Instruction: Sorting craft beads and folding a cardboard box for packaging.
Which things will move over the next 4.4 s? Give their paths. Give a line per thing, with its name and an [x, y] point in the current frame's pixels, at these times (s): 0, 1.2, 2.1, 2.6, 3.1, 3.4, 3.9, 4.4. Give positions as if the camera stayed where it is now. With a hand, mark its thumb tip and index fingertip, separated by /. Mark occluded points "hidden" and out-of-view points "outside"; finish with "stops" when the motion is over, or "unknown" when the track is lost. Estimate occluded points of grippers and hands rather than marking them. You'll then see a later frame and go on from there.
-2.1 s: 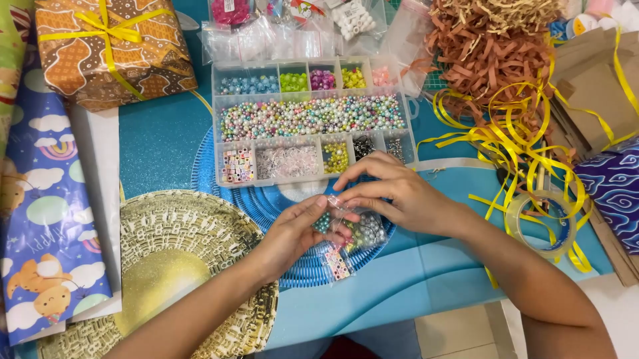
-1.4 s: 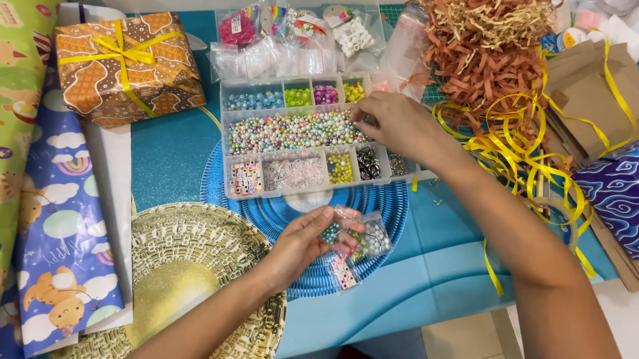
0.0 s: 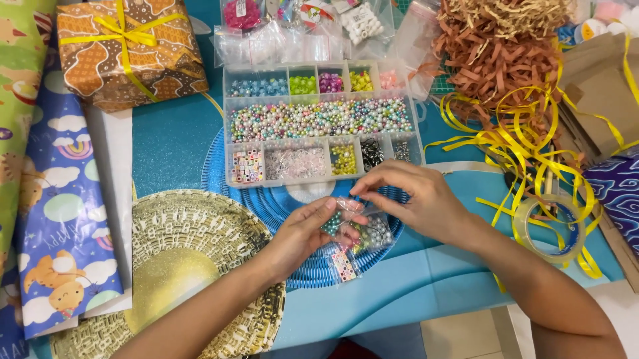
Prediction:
right hand: [361, 196]/[354, 190] [364, 111]/[367, 107] [354, 203]/[352, 203] [373, 113]/[364, 108] [367, 114]/[357, 109] [372, 116]/[368, 111] [377, 126]/[372, 121] [369, 123]/[369, 120]

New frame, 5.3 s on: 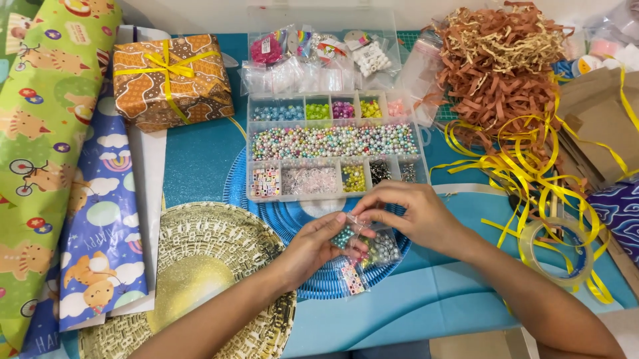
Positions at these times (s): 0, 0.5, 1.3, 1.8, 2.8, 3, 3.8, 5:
small clear zip bag of teal beads: [345, 233] [346, 232] [345, 230] [345, 229] [344, 229] [344, 227] [333, 222] [332, 226]
left hand: [343, 214]/[367, 220] [343, 214]/[366, 221] [340, 212]/[364, 219] [341, 212]/[365, 220] [341, 213]/[367, 217] [341, 212]/[366, 214] [327, 205]/[351, 203] [324, 208]/[353, 213]
right hand: [359, 215]/[355, 212] [366, 213]/[361, 212] [365, 212]/[356, 199] [362, 215]/[351, 197] [370, 144]/[373, 138] [365, 141]/[364, 134] [358, 205]/[352, 198] [369, 146]/[366, 142]

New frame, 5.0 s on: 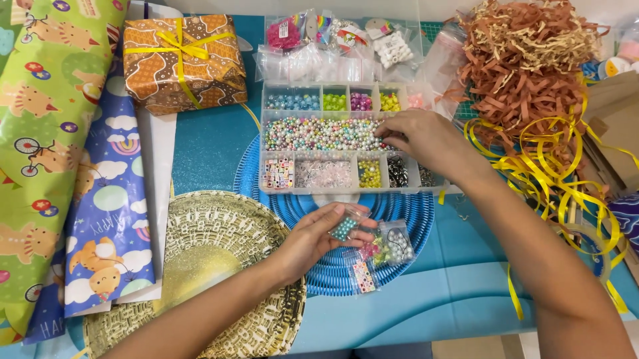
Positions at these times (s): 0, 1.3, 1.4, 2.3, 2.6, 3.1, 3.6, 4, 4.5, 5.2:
small clear zip bag of teal beads: [347, 224] [348, 223] [348, 223] [363, 241] [359, 223] [359, 220] [362, 223] [363, 223] [364, 227] [353, 233]
left hand: [341, 206]/[369, 212] [342, 207]/[367, 213] [341, 207]/[367, 212] [333, 199]/[366, 205] [339, 205]/[366, 208] [365, 240]/[373, 221] [364, 238]/[370, 228] [363, 243]/[368, 225] [359, 244]/[372, 233] [345, 214]/[369, 211]
right hand: [387, 142]/[384, 138] [365, 207]/[362, 198] [367, 205]/[363, 196] [366, 224]/[372, 221] [368, 210]/[376, 211] [369, 208]/[372, 209] [370, 206]/[371, 208] [372, 208]/[374, 208] [369, 209]/[372, 211] [364, 218]/[369, 220]

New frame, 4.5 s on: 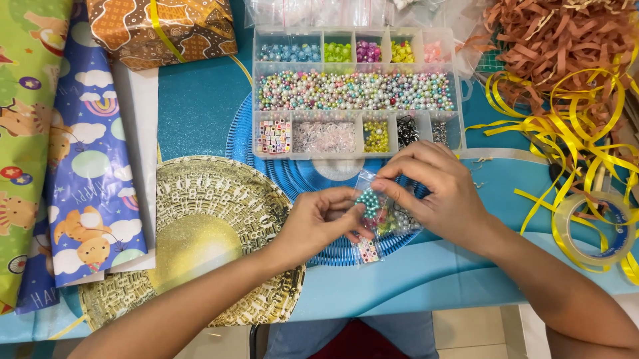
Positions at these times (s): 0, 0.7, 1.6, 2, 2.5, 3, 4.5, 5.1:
small clear zip bag of teal beads: [368, 198] [357, 205] [352, 201] [352, 200] [355, 198] [355, 198] [356, 200] [349, 201]
left hand: [363, 217]/[377, 205] [348, 184]/[375, 181] [348, 177]/[377, 179] [346, 177]/[376, 179] [349, 178]/[375, 179] [349, 182]/[373, 184] [360, 203]/[375, 186] [368, 207]/[378, 189]
right hand: [376, 178]/[378, 180] [369, 189]/[375, 190] [360, 89]/[353, 86] [349, 95]/[349, 90] [391, 124]/[386, 115] [376, 174]/[369, 167] [374, 193]/[368, 192] [370, 194]/[371, 192]

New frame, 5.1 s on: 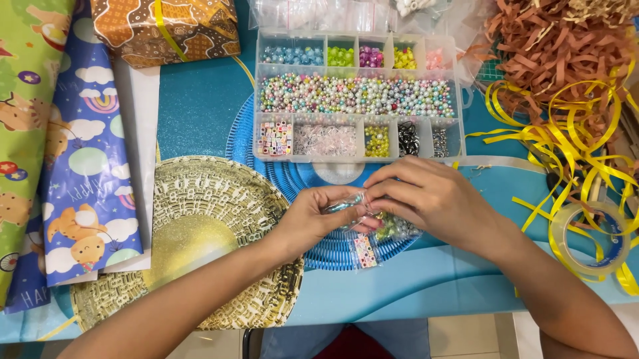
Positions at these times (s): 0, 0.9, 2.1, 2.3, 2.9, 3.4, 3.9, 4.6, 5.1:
left hand: [367, 214]/[378, 195] [351, 189]/[355, 187] [357, 197]/[378, 193] [354, 193]/[374, 188] [353, 190]/[377, 193] [351, 187]/[375, 196] [349, 187]/[375, 192] stops
right hand: [370, 200]/[371, 199] [370, 202]/[368, 187] [368, 199]/[363, 196] [365, 204]/[362, 199] [365, 199]/[367, 196] [373, 191]/[375, 196] [371, 192]/[371, 190] [422, 103]/[423, 97] [427, 95]/[430, 88]

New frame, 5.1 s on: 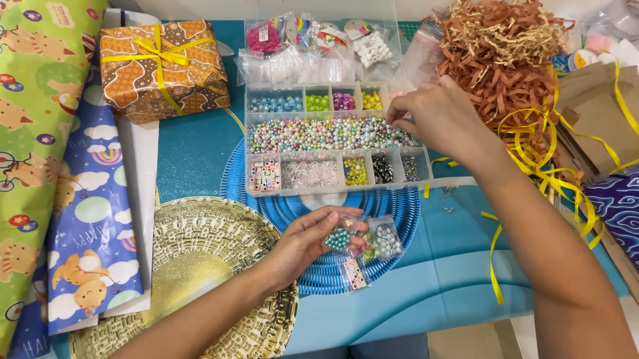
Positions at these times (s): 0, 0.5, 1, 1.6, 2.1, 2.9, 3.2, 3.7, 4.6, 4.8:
right hand: [394, 128]/[396, 123] [411, 129]/[410, 125] [400, 131]/[402, 125] [390, 134]/[397, 129] [336, 142]/[336, 136] [339, 137]/[341, 132] [350, 127]/[353, 127] [355, 123]/[356, 120] [349, 131]/[353, 128] [352, 127]/[360, 129]

